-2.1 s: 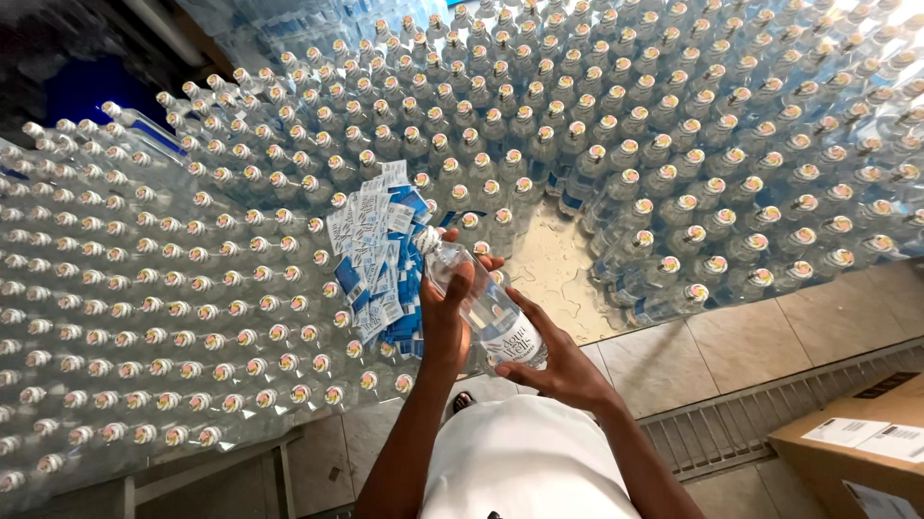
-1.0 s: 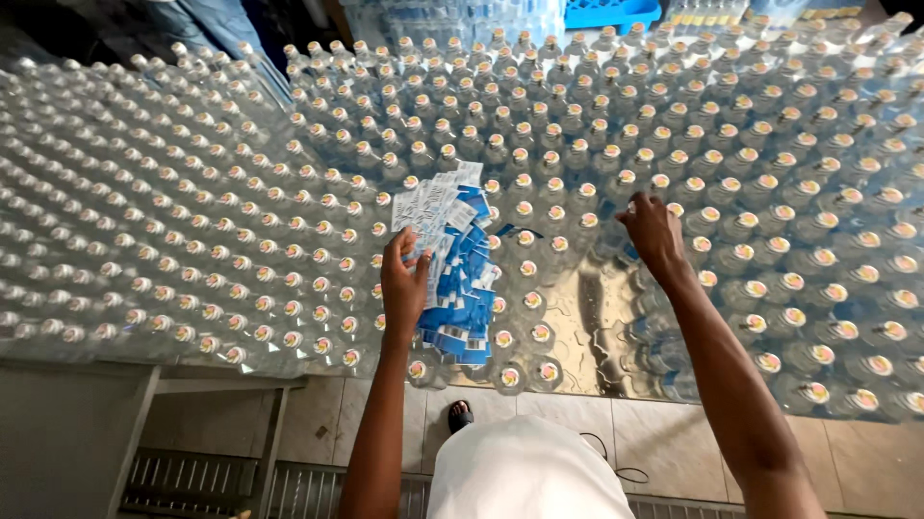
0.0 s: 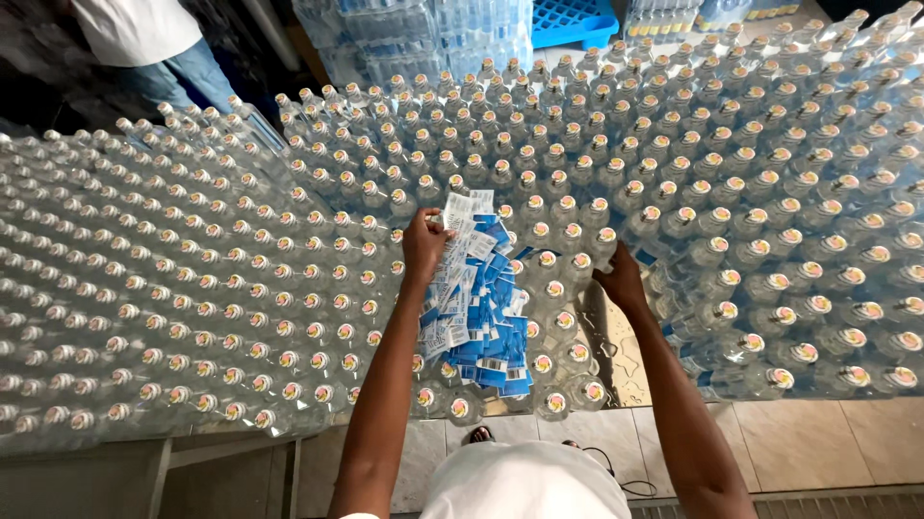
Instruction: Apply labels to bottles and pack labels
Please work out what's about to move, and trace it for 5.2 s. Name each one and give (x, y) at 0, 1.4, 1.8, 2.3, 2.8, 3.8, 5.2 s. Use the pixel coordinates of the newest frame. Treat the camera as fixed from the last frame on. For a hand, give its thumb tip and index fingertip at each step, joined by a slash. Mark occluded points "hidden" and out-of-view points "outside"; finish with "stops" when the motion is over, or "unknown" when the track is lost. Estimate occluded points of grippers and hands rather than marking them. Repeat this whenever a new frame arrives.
clear water bottle: (603, 252) (663, 354) (637, 371) (554, 342) (537, 342) (680, 323) hidden
clear water bottle: (577, 275) (577, 275) (577, 275) (577, 275) (577, 275) hidden (611, 296)
blue and white label sleeve: (458, 213) (642, 317) (645, 380) (569, 378) (554, 387) (675, 341) hidden
left hand: (455, 233)/(440, 213) (639, 322)/(623, 298) (646, 372)/(604, 315) (544, 288)/(539, 259) (516, 279)/(518, 254) (644, 272)/(631, 236) (454, 257)/(439, 263)
right hand: (590, 270)/(608, 232) (648, 383)/(689, 310) (646, 400)/(668, 310) (549, 398)/(576, 318) (532, 411)/(564, 333) (676, 309)/(684, 287) (586, 313)/(617, 291)

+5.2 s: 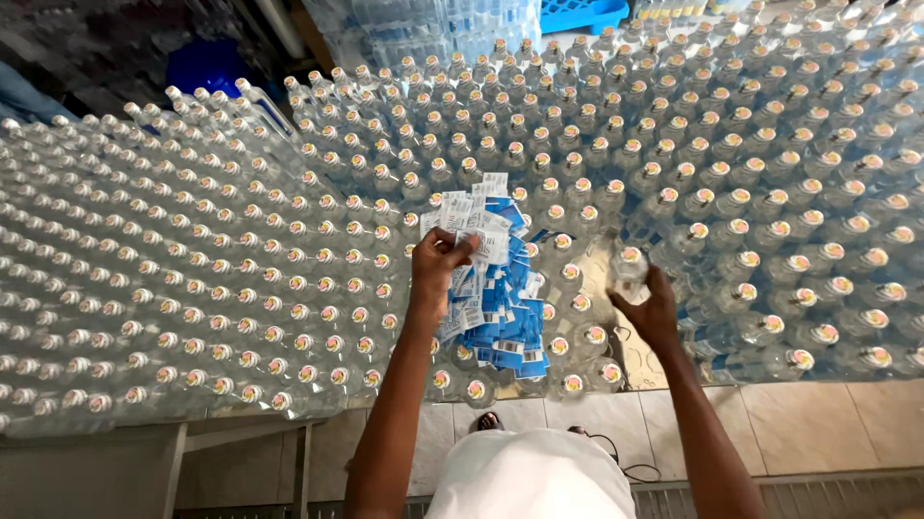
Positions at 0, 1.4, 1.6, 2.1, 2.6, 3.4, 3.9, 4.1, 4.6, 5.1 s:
clear water bottle: (630, 277) (610, 355) (619, 368) (646, 364) (707, 378) (702, 277) hidden hidden hidden hidden
clear water bottle: (605, 375) (605, 375) (605, 375) (605, 375) (605, 375) (605, 375) (605, 375) (605, 375) (607, 379) (646, 369)
blue and white label sleeve: (461, 215) (613, 366) (622, 381) (671, 408) (716, 409) hidden hidden hidden hidden hidden
blue and white label sleeve: hidden hidden hidden hidden hidden (441, 234) (450, 214) (451, 216) (448, 229) (507, 252)
left hand: (474, 236)/(459, 243) (614, 409)/(598, 345) (643, 342)/(617, 294) (646, 327)/(592, 269) (747, 376)/(644, 275) (452, 261)/(434, 248) (455, 235)/(432, 217) (456, 240)/(437, 211) (443, 233)/(435, 204) (498, 256)/(505, 258)
right hand: (604, 295)/(636, 272) (635, 388)/(668, 327) (609, 403)/(656, 325) (640, 440)/(678, 343) (749, 394)/(771, 328) (693, 264)/(707, 252) (632, 337)/(621, 311) (614, 407)/(621, 355) (581, 392)/(605, 364) (618, 389)/(648, 356)

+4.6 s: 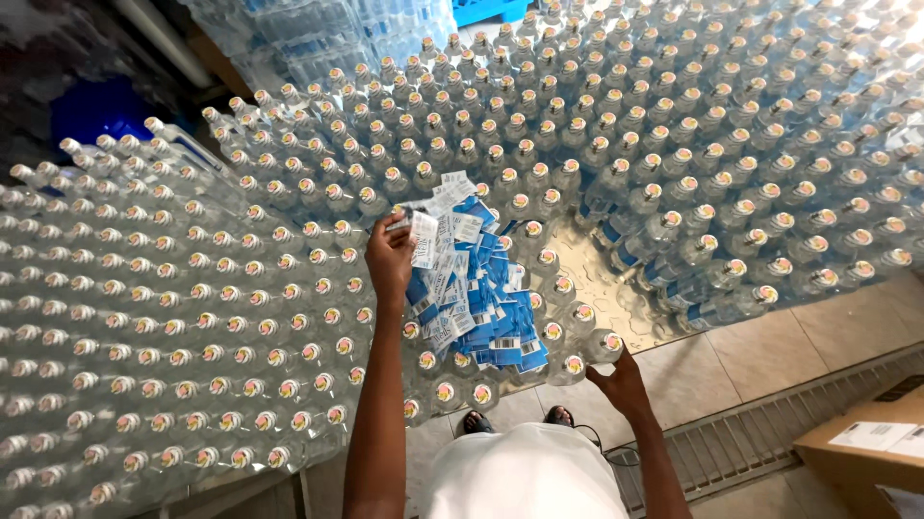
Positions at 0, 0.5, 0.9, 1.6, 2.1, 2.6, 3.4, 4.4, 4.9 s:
clear water bottle: (603, 350) (637, 333) (673, 317) (670, 318) (628, 331) (579, 326) (681, 305) (683, 289) (683, 289)
blue and white label sleeve: (420, 238) (491, 250) (615, 282) (683, 329) (648, 356) (604, 366) (675, 312) hidden hidden
left hand: (415, 243)/(402, 215) (483, 254)/(489, 255) (600, 278)/(605, 279) (705, 355)/(662, 323) (639, 286)/(606, 268) (585, 280)/(556, 258) (596, 293)/(538, 249) (439, 270)/(431, 255) (404, 246)/(402, 238)
right hand: (581, 369)/(597, 337) (616, 358)/(636, 321) (666, 350)/(687, 289) (751, 345)/(699, 277) (652, 366)/(626, 305) (615, 383)/(595, 317) (687, 301)/(697, 284) (574, 348)/(575, 309) (567, 345)/(577, 318)

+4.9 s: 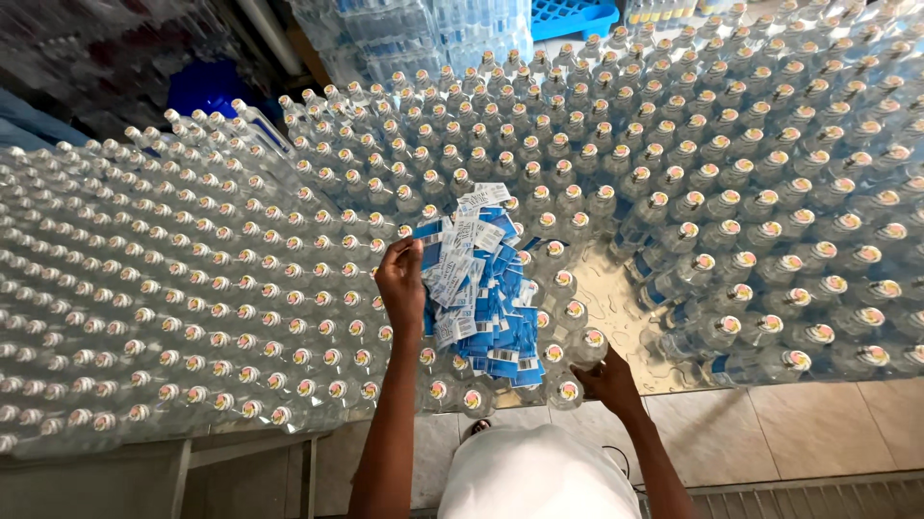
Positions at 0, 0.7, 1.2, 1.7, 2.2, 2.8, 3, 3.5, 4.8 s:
clear water bottle: (586, 349) (676, 377) (687, 389) (650, 390) (605, 390) (567, 374) (565, 354) (612, 375) (708, 357)
blue and white label sleeve: (427, 245) (496, 319) (547, 326) (544, 344) (539, 353) (543, 339) (559, 361) (599, 406) (667, 371)
left hand: (416, 246)/(417, 238) (489, 288)/(518, 276) (532, 313)/(520, 304) (544, 325)/(542, 329) (545, 328)/(536, 302) (548, 342)/(535, 303) (588, 407)/(581, 358) (582, 385)/(600, 328) (686, 394)/(651, 314)
right hand: (567, 372)/(585, 347) (631, 403)/(647, 391) (641, 414)/(658, 368) (638, 429)/(650, 382) (607, 431)/(619, 383) (572, 421)/(593, 364) (578, 426)/(622, 349) (600, 446)/(658, 350) (675, 339)/(681, 327)

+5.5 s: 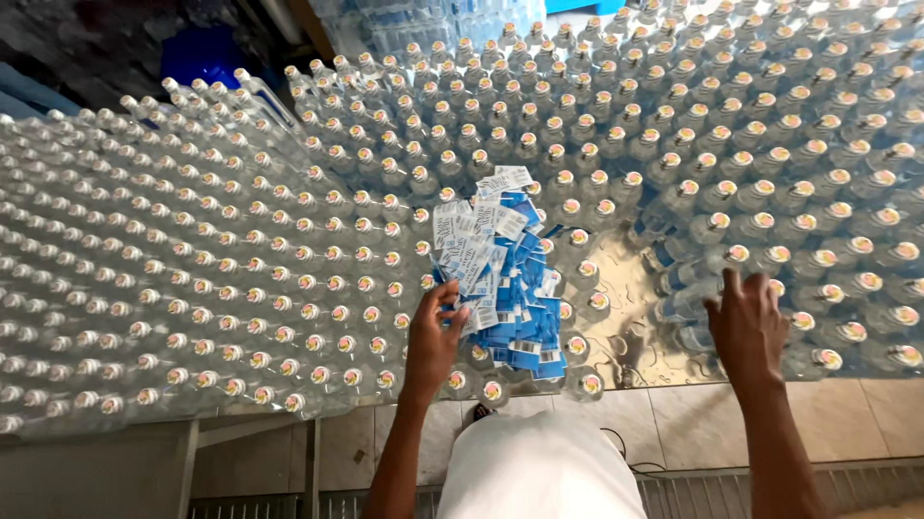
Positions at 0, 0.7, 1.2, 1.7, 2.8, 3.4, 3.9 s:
clear water bottle: (592, 310) (592, 310) (607, 313) (660, 340) (587, 368) (566, 338) (712, 394)
blue and white label sleeve: hidden (441, 210) (459, 232) (595, 292) (587, 383) (578, 380) (700, 401)
left hand: (467, 309)/(454, 283) (447, 223)/(423, 201) (460, 240)/(441, 225) (583, 290)/(583, 284) (604, 340)/(574, 274) (575, 299)/(546, 241) (728, 426)/(696, 313)
right hand: (707, 305)/(729, 278) (584, 345)/(598, 301) (593, 331)/(607, 309) (653, 376)/(677, 329) (593, 405)/(604, 319) (573, 398)/(587, 331) (695, 398)/(692, 359)

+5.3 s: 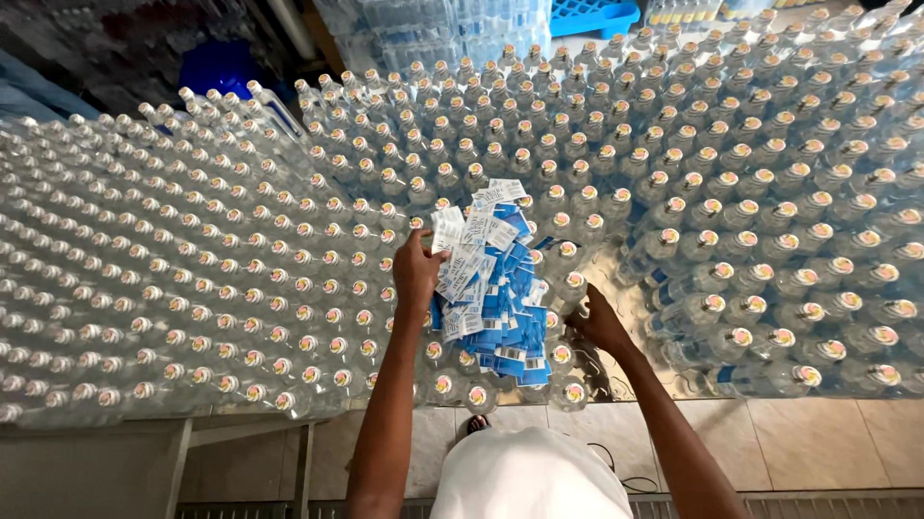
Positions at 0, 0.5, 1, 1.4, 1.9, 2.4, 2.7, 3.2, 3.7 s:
clear water bottle: (570, 294) (624, 315) (628, 346) (651, 364) (646, 361) (584, 352) (557, 346) (635, 379) (724, 402)
blue and white label sleeve: (446, 231) (439, 239) (568, 297) (627, 321) (654, 378) (597, 386) (572, 389) (629, 393) (707, 405)
left hand: (448, 251)/(431, 233) (442, 252)/(428, 237) (563, 293)/(567, 292) (621, 326)/(618, 296) (679, 399)/(631, 345) (601, 320)/(548, 258) (558, 309)/(525, 252) (664, 416)/(607, 297) (685, 389)/(650, 291)
right hand: (560, 315)/(574, 278) (605, 330)/(631, 302) (623, 380)/(646, 332) (650, 406)/(665, 347) (664, 409)/(691, 322) (600, 399)/(610, 322) (569, 406)/(587, 336) (678, 432)/(725, 372) (717, 390)/(735, 380)

